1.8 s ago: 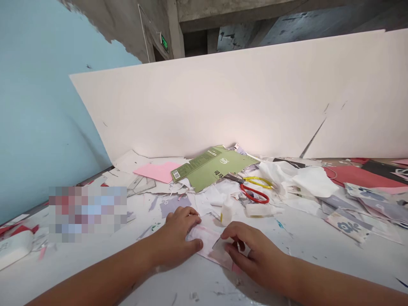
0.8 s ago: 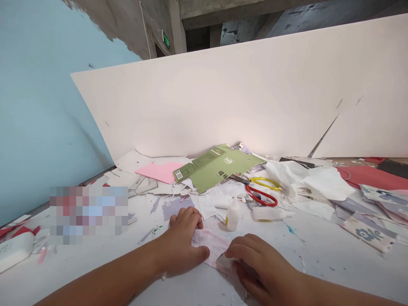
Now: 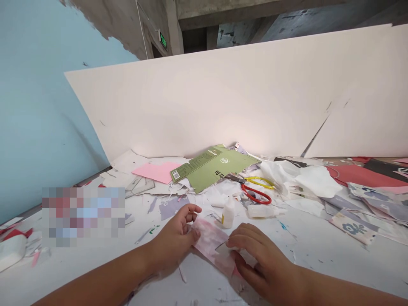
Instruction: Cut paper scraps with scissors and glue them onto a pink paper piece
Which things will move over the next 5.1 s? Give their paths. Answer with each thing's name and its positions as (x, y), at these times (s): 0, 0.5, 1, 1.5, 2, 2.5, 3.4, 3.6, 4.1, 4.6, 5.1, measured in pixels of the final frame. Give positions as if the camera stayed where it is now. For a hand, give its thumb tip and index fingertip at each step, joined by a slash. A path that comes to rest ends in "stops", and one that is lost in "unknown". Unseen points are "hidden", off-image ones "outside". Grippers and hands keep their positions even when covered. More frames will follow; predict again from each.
pale pink paper piece: (214, 244) (223, 262) (216, 263) (214, 269) (212, 269) (213, 271) (213, 262) stops
small white paper scrap: (224, 251) (226, 230) (223, 234) (221, 240) (220, 242) (216, 245) (216, 240) stops
left hand: (204, 230)/(200, 213) (209, 228)/(204, 219) (204, 221)/(203, 218) (204, 222)/(202, 220) (202, 222)/(201, 220) (204, 226)/(204, 224) (209, 251)/(214, 227) (211, 252)/(215, 229) (210, 256)/(215, 231) (208, 258)/(214, 227) (215, 250)/(215, 228)
right hand: (240, 254)/(229, 252) (237, 231)/(231, 223) (231, 241)/(229, 235) (230, 249)/(230, 242) (230, 249)/(230, 243) (225, 254)/(226, 246) (224, 242)/(223, 240) (224, 245)/(224, 240) (224, 246)/(224, 242) (226, 243)/(220, 235) (225, 244)/(218, 238)

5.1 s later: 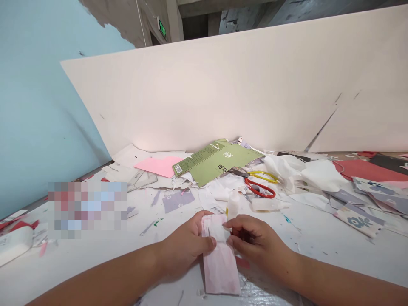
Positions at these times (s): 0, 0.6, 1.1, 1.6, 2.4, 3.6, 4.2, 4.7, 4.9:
pale pink paper piece: (220, 255) (219, 256) (218, 256) (219, 251) (220, 253) (220, 258) (222, 256) (236, 267) (235, 264)
small white paper scrap: (219, 233) (219, 233) (219, 234) (219, 230) (219, 231) (220, 229) (221, 230) (223, 242) (224, 238)
left hand: (222, 242)/(221, 221) (221, 244)/(219, 223) (221, 244)/(220, 221) (222, 236)/(219, 217) (222, 238)/(221, 222) (225, 236)/(221, 229) (226, 235)/(220, 230) (226, 237)/(218, 239) (226, 235)/(220, 243)
right hand: (230, 237)/(223, 230) (229, 237)/(225, 231) (229, 240)/(223, 233) (228, 228)/(226, 224) (227, 230)/(235, 235) (223, 231)/(229, 239) (221, 238)/(220, 236) (223, 248)/(225, 250) (224, 245)/(228, 249)

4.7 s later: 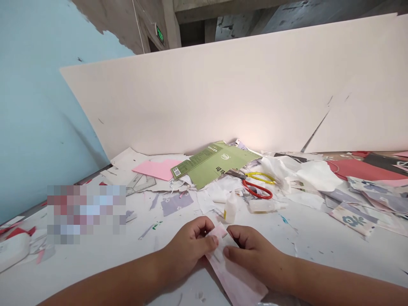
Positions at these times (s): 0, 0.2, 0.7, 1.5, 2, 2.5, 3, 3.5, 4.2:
pale pink paper piece: (233, 268) (232, 265) (232, 261) (229, 243) (231, 244) (232, 245) (203, 213) (197, 209) (185, 230)
small white paper scrap: (221, 243) (221, 240) (221, 244) (218, 236) (221, 234) (221, 236) (193, 209) (189, 204) (175, 226)
small glue bottle: (231, 210) (231, 210) (231, 210) (231, 210) (231, 210) (231, 210) (231, 210) (231, 210) (245, 205)
left hand: (223, 238)/(216, 240) (223, 236)/(218, 244) (220, 240)/(212, 245) (215, 229)/(215, 236) (218, 238)/(218, 242) (219, 245)/(219, 247) (184, 213)/(183, 215) (180, 210)/(178, 211) (160, 224)/(158, 224)
right hand: (221, 249)/(223, 251) (222, 247)/(225, 251) (221, 249)/(229, 251) (227, 247)/(228, 229) (227, 252)/(227, 233) (228, 254)/(227, 236) (234, 245)/(227, 226) (243, 213)/(247, 195) (244, 205)/(243, 182)

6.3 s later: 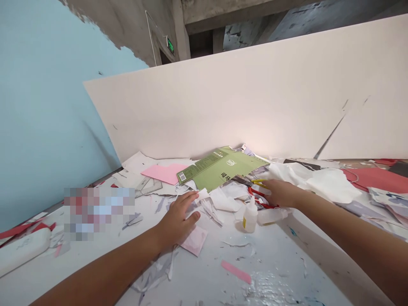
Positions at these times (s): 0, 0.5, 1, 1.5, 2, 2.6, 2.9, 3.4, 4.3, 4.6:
red and yellow scissors: (254, 186) (273, 178) (263, 184) (252, 191) (237, 190) (229, 191) (228, 191) (227, 191) (228, 194) (230, 190)
white paper piece: (202, 195) (203, 195) (201, 195) (202, 191) (203, 192) (203, 190) (203, 189) (202, 189) (202, 188) (197, 180)
left hand: (198, 211)/(199, 195) (195, 210)/(198, 196) (194, 201)/(198, 195) (200, 189)/(201, 187) (201, 186)/(201, 192) (202, 185)/(200, 192) (202, 185)/(200, 191) (202, 185)/(201, 190) (202, 185)/(199, 192) (194, 176)/(193, 180)
right hand: (260, 186)/(258, 184) (284, 184)/(279, 178) unknown

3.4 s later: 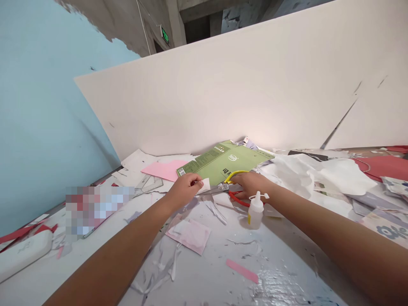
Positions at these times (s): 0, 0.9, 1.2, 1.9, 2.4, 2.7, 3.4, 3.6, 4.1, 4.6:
red and yellow scissors: (229, 187) (231, 189) (233, 185) (291, 137) (253, 175) (229, 199) (249, 203) (252, 190) (260, 190) (248, 193)
white paper piece: (203, 185) (203, 184) (197, 176) (205, 170) (219, 216) (204, 229) (201, 210) (218, 209) (223, 207) (211, 203)
left hand: (203, 181)/(202, 187) (203, 182)/(200, 189) (194, 172)/(193, 177) (198, 169)/(198, 169) (207, 221)/(212, 195) (199, 218)/(199, 214) (197, 210)/(189, 213) (214, 211)/(209, 211) (224, 219)/(224, 214) (216, 201)/(214, 203)
right hand: (233, 193)/(233, 186) (238, 193)/(239, 191) (240, 190)/(241, 186) (266, 147)/(269, 167) (225, 210)/(240, 201) (216, 229)/(227, 220) (233, 217)/(248, 232) (224, 213)/(243, 215) (229, 207)/(242, 207) (228, 207)/(236, 213)

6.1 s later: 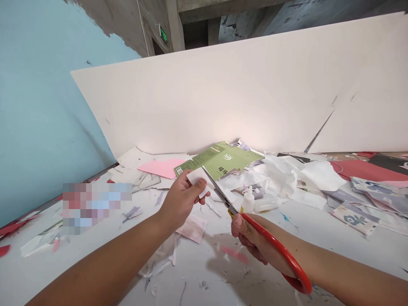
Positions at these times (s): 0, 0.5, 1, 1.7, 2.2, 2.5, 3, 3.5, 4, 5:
red and yellow scissors: (235, 213) (236, 213) (236, 214) (235, 215) (235, 215) (235, 214) (234, 214) (234, 215) (245, 198) (247, 196)
white paper piece: (200, 180) (201, 181) (200, 180) (201, 181) (203, 184) (203, 185) (204, 185) (204, 185) (211, 197) (227, 225)
left hand: (207, 177)/(203, 178) (206, 178)/(203, 175) (205, 177)/(197, 172) (207, 179)/(197, 173) (211, 183)/(201, 177) (212, 184)/(202, 178) (212, 184)/(202, 178) (212, 184)/(201, 177) (227, 235)/(231, 243) (230, 217)/(222, 218)

